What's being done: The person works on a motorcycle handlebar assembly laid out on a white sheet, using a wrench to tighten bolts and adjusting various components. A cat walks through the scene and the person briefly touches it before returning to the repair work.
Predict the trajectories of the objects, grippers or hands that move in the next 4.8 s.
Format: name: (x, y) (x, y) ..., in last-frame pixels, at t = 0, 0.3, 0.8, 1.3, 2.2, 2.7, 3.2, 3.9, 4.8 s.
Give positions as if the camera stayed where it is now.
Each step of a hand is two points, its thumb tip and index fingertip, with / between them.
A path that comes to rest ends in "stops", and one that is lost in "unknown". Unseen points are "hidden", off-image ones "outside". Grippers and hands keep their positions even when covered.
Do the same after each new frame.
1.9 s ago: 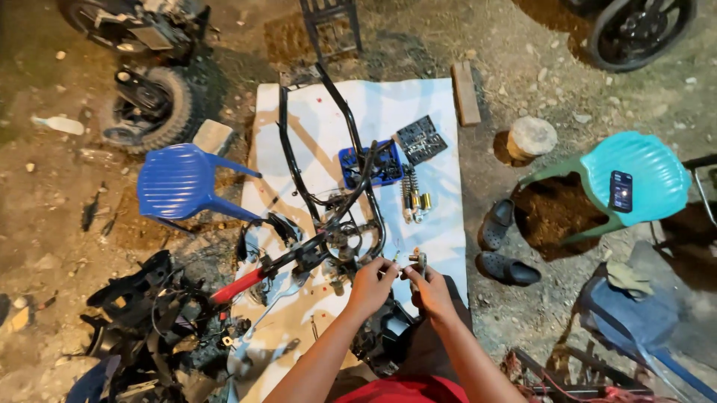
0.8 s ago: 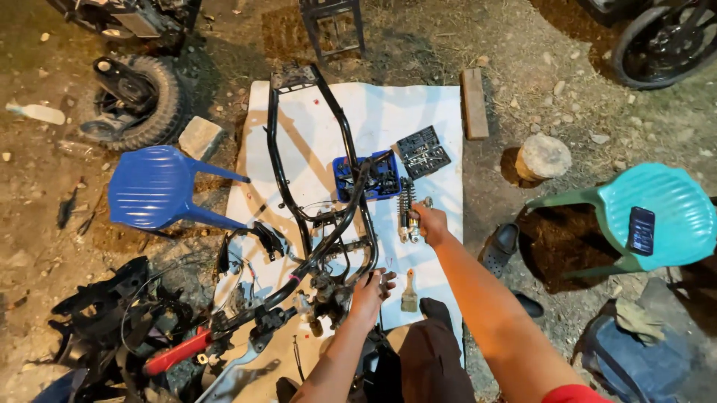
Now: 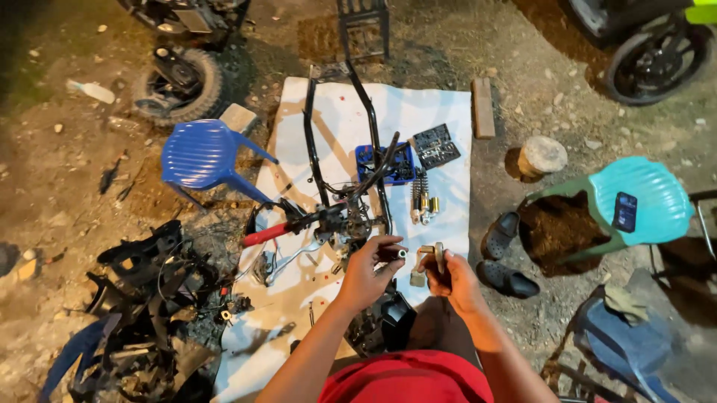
ratchet wrench with socket: (439, 257) (404, 271) (385, 273) (383, 265) (386, 263) (428, 261) (438, 292) (407, 264) (507, 278)
small metal bolt: (401, 253) (364, 260) (342, 266) (345, 263) (350, 259) (348, 262) (354, 266) (340, 256) (411, 251)
left hand: (402, 263)/(399, 238) (371, 273)/(365, 253) (333, 265)/(331, 264) (336, 265)/(330, 260) (341, 260)/(343, 250) (353, 272)/(350, 256) (355, 274)/(355, 256) (338, 255)/(346, 252) (403, 245)/(407, 262)
right hand: (450, 252)/(421, 261) (413, 264)/(394, 289) (396, 264)/(376, 293) (391, 255)/(373, 286) (396, 252)/(377, 282) (425, 276)/(412, 269) (441, 304)/(422, 298) (412, 259)/(405, 273) (517, 276)/(499, 282)

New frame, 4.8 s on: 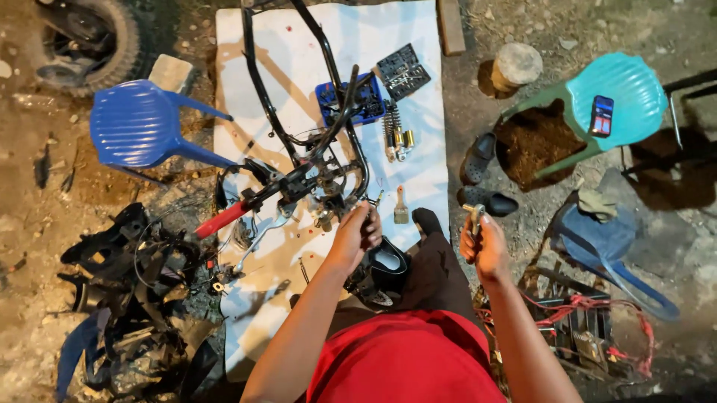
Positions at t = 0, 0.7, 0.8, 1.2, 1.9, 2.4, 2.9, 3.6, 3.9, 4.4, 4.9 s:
ratchet wrench with socket: (476, 219) (395, 186) (392, 185) (375, 209) (370, 205) (384, 191) (409, 193) (406, 232) (360, 275) (315, 308) (277, 229)
silver spanner: hidden hidden hidden (398, 209) (367, 159) (380, 185) (392, 191) (382, 226) (300, 273) (236, 310) (229, 312)
left hand: (363, 202)/(369, 220) (394, 166)/(387, 165) (389, 166)/(381, 166) (363, 191)/(357, 195) (360, 190)/(356, 196) (372, 185)/(376, 186) (385, 184)/(397, 191) (386, 224)/(386, 234) (299, 277)/(303, 272) (225, 304)/(244, 298) (215, 304)/(236, 297)
right hand: (486, 216)/(468, 224) (419, 188)/(422, 186) (420, 201)/(422, 200) (399, 214)/(402, 206) (368, 151)/(368, 151) (390, 186)/(386, 190) (409, 193)/(409, 202) (410, 231)/(405, 246) (355, 281)/(358, 292) (309, 311)/(318, 328) (261, 244)/(262, 238)

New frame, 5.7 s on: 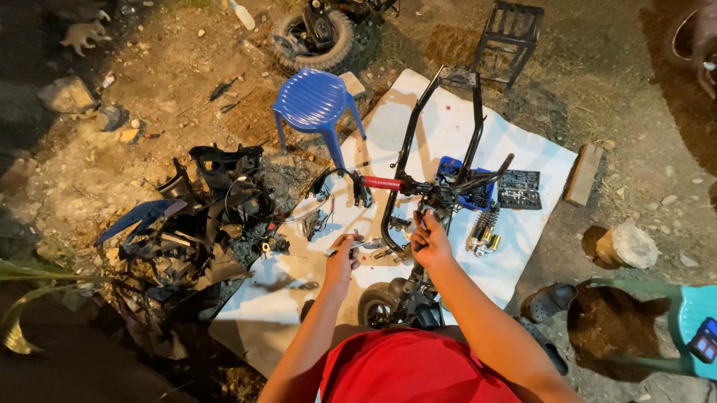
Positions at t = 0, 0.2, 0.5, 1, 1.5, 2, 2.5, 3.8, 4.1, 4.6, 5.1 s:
ratchet wrench with socket: (425, 221) (423, 217) (428, 217) (429, 217) (435, 229) (467, 245) (495, 248) (453, 261) (463, 254) (460, 254) (472, 259)
silver spanner: (352, 246) (350, 244) (351, 243) (357, 241) (375, 242) (400, 245) (403, 244) (420, 254) (425, 244) stops
left hand: (350, 238)/(361, 240) (349, 235)/(359, 238) (350, 235)/(360, 236) (354, 233)/(366, 236) (352, 232)/(360, 236) (383, 230)/(390, 231) (407, 245)/(423, 231) (409, 237)/(423, 239) (417, 223)/(423, 233) (415, 223)/(431, 221) (401, 226)/(414, 229)
right hand: (431, 211)/(422, 216) (435, 205)/(421, 215) (441, 204)/(423, 205) (442, 204)/(417, 202) (447, 220)/(440, 222) (443, 257)/(438, 248) (466, 255)/(461, 244) (438, 273)/(452, 276) (445, 263)/(460, 264) (444, 264)/(456, 265) (457, 262)/(456, 266)

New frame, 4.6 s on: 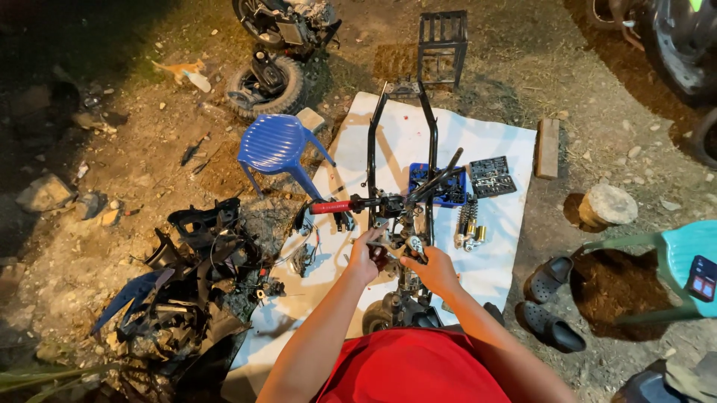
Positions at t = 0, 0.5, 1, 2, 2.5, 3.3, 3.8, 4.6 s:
ratchet wrench with socket: (417, 247) (427, 249) (415, 246) (423, 240) (425, 239) (391, 235) (384, 239) (379, 238)
silver spanner: (387, 246) (380, 244) (371, 242) (368, 244) (370, 241) (345, 237) (342, 230) (340, 222)
left hand: (371, 229)/(387, 224) (357, 234)/(371, 235) (352, 234)/(351, 243) (349, 219)/(348, 239) (344, 222)/(345, 238) (319, 242)/(325, 243) (314, 228)/(320, 230) (311, 217)/(315, 219)
right hand: (403, 261)/(417, 259) (413, 256)/(414, 260) (404, 253)/(412, 262) (416, 242)/(415, 252) (411, 246)/(413, 244) (391, 232)/(392, 236) (388, 233)/(388, 234) (383, 230)/(384, 235)

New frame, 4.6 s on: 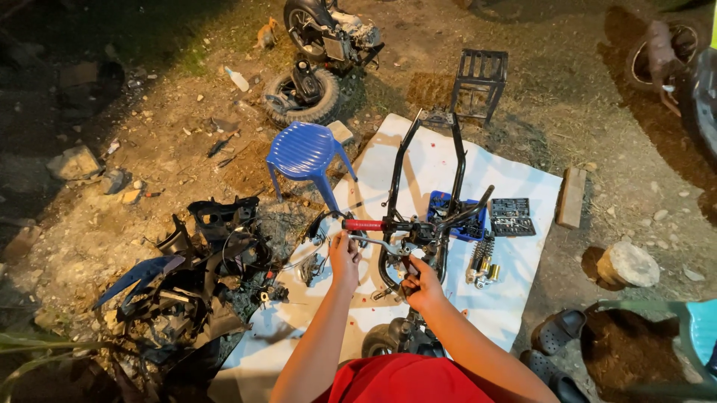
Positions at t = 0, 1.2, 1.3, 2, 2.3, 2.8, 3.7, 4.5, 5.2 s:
ratchet wrench with socket: (408, 263) (449, 278) (444, 266) (451, 247) (450, 247) (450, 249) (436, 290) (466, 297) (486, 298)
silver spanner: (372, 242) (387, 244) (387, 246) (389, 246) (386, 249) (387, 246) (384, 289) (418, 282) (453, 259)
left hand: (344, 232)/(348, 235) (393, 242)/(393, 239) (394, 243)/(392, 240) (394, 243)/(393, 239) (393, 246)/(392, 248) (394, 244)/(396, 247) (393, 291)/(392, 300) (395, 283)/(402, 286) (385, 288)/(397, 277)
right hand: (413, 256)/(413, 260) (456, 271)/(453, 276) (452, 258)/(452, 264) (433, 242)/(439, 250) (430, 243)/(439, 249) (430, 243)/(437, 249) (420, 291)/(423, 298) (456, 302)/(452, 306) (477, 295)/(473, 302)

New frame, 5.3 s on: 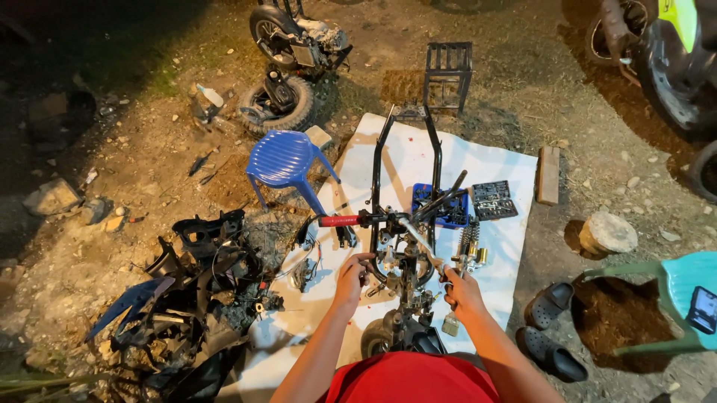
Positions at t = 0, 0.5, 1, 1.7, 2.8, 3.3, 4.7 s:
ratchet wrench with socket: (459, 266) (449, 273) (452, 278) (427, 288) (449, 283) (462, 288) (480, 215)
silver spanner: (420, 240) (399, 268) (398, 278) (409, 280) (433, 280) (446, 284) hidden
left hand: (362, 267)/(373, 257) (362, 252)/(373, 255) (381, 258)/(380, 263) (415, 276)/(406, 278) (303, 195)/(316, 199) (302, 184)/(315, 194) (320, 147)/(317, 167)
right hand: (449, 267)/(446, 272) (437, 278)/(437, 288) (438, 278)/(437, 277) (412, 294)/(407, 291) (435, 288)/(435, 286) (447, 293)/(446, 292) (488, 192)/(489, 201)

